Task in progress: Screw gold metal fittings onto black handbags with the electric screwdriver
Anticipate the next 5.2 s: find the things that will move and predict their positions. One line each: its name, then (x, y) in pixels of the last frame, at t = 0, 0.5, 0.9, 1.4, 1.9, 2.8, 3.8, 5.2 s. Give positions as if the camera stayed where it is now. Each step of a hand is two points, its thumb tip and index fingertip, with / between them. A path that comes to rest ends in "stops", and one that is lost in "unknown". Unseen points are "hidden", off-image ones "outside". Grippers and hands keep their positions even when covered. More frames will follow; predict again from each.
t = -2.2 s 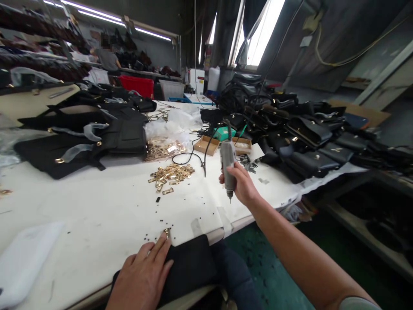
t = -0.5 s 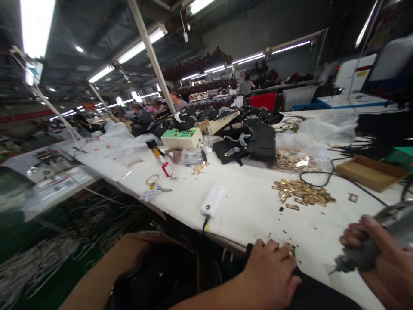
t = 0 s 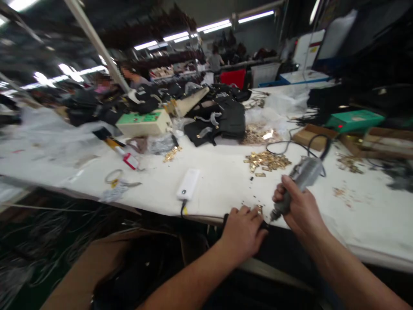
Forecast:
gray electric screwdriver: (298, 185) (289, 184) (293, 179) (283, 173) (281, 172) (266, 174) outside (296, 184)
black handbag with beige trim: (271, 258) (271, 263) (273, 262) (271, 259) (272, 259) (273, 258) (272, 243) (273, 261)
left hand: (266, 234)/(263, 221) (264, 227)/(265, 217) (264, 229)/(265, 216) (264, 229)/(264, 217) (264, 228)/(264, 216) (264, 229)/(263, 216) (261, 221)/(263, 213) (261, 224)/(263, 218)
right hand: (280, 177)/(284, 184) (278, 175)/(278, 184) (280, 170)/(281, 178) (270, 166)/(270, 175) (266, 167)/(266, 177) (251, 178)/(257, 188) (397, 163)/(394, 175) (287, 173)/(285, 181)

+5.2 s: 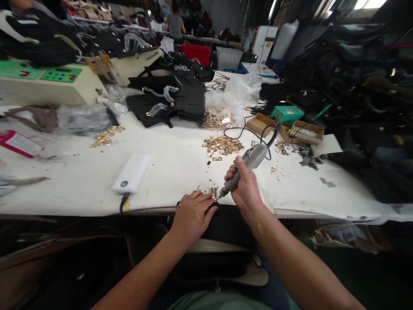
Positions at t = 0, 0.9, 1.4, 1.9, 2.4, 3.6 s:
gray electric screwdriver: (245, 167) (243, 170) (246, 166) (237, 166) (215, 170) (210, 175)
left hand: (215, 207)/(217, 202) (215, 207)/(216, 202) (215, 212)/(216, 204) (216, 215)/(216, 205) (216, 216)/(215, 208) unknown
right hand: (238, 157)/(237, 165) (232, 161)/(231, 170) (234, 157)/(234, 166) (222, 161)/(222, 171) (196, 181)/(205, 186) (224, 183)/(225, 172)

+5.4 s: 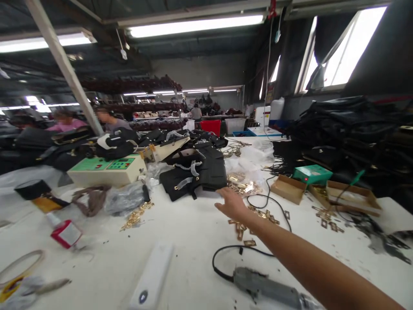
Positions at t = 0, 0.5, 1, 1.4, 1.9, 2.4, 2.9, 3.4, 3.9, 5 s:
black handbag with beige trim: (206, 168) (209, 171) (264, 289) outside outside outside outside outside outside outside
gold metal fitting: hidden hidden hidden hidden hidden hidden hidden hidden (250, 241) (276, 295)
right hand: (217, 203)/(216, 192) (206, 175)/(203, 169) (323, 260)/(305, 246) unknown

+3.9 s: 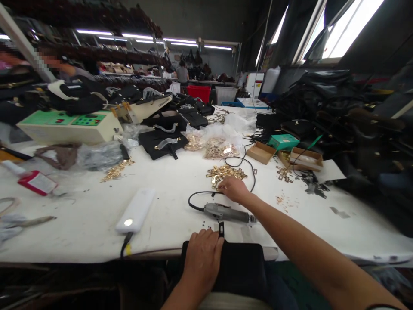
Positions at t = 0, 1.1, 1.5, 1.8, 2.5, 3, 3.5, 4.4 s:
black handbag with beige trim: (229, 276) (230, 302) (228, 306) (227, 304) (227, 302) (227, 302) (227, 301) (228, 305)
gold metal fitting: (219, 188) (229, 213) (229, 223) (224, 226) (220, 223) stops
left hand: (219, 239)/(221, 243) (219, 235)/(222, 231) (218, 231)/(220, 222) (218, 229)/(221, 222) (218, 226)/(220, 222) (219, 225)/(221, 223) (219, 223)/(221, 223) (220, 231)/(223, 221)
right hand: (221, 189)/(219, 191) (231, 214)/(227, 210) (230, 229)/(224, 216) (226, 227)/(225, 217) (224, 225)/(221, 222) (225, 224)/(219, 220) (225, 224)/(220, 220) (229, 224)/(222, 221)

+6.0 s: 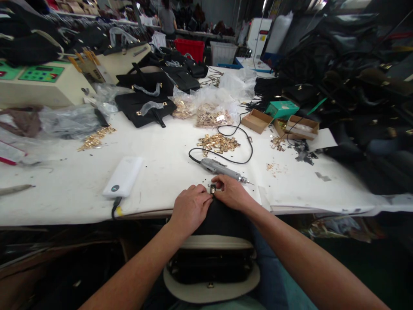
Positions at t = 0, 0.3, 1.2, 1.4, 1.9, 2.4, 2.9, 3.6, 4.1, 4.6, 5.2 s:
black handbag with beige trim: (214, 243) (213, 242) (213, 243) (213, 242) (212, 241) (213, 243) (213, 242) (213, 241) (214, 242) (214, 242) (220, 220)
right hand: (218, 193)/(212, 184) (217, 193)/(212, 183) (220, 192)/(212, 186) (216, 193)/(211, 187) (217, 193)/(211, 187) (217, 191)/(212, 185) (216, 186)/(214, 187) (217, 185)/(215, 186) (216, 187)/(214, 186) (217, 184)/(215, 187) (219, 185)/(216, 180)

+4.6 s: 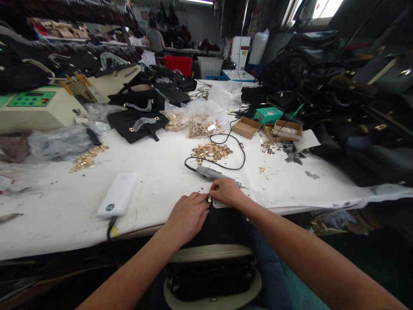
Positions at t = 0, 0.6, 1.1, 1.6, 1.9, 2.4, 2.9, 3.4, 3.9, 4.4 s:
black handbag with beige trim: (214, 252) (219, 229) (221, 222) (222, 216) (216, 243) (214, 253) stops
gold metal backing plate: hidden hidden (271, 147) (270, 144) (243, 166) (209, 195) stops
right hand: (213, 193)/(212, 195) (215, 193)/(212, 189) (272, 152)/(270, 148) (273, 146)/(271, 149) (246, 160)/(244, 165) (210, 189)/(209, 194) (209, 205)/(207, 206) (212, 196)/(209, 197) stops

